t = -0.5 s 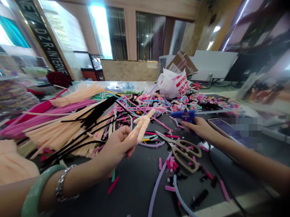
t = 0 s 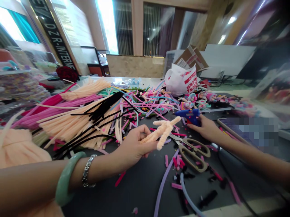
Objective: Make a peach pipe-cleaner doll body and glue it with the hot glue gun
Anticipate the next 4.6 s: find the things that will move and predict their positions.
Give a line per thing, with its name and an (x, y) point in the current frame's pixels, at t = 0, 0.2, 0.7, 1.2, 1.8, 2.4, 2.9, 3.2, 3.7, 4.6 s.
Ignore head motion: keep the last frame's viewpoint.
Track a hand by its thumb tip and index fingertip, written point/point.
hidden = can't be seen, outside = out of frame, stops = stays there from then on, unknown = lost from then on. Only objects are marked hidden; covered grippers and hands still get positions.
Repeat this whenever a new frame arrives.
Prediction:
peach pipe-cleaner doll body: (162, 131) (165, 134) (172, 151) (169, 153) (167, 156) (164, 156) (169, 161) (162, 147) (156, 135) (154, 127)
left hand: (160, 144)/(149, 140) (162, 147)/(150, 142) (168, 163)/(158, 153) (163, 181)/(165, 133) (163, 167)/(162, 144) (162, 172)/(158, 151) (167, 178)/(164, 159) (161, 162)/(156, 147) (160, 147)/(153, 139) (158, 137)/(151, 135)
right hand: (188, 124)/(192, 117) (197, 129)/(208, 111) (194, 152)/(190, 143) (192, 157)/(184, 155) (186, 160)/(185, 157) (187, 159)/(187, 151) (191, 159)/(191, 151) (187, 152)/(187, 144) (200, 151)/(195, 146) (208, 169)/(201, 162)

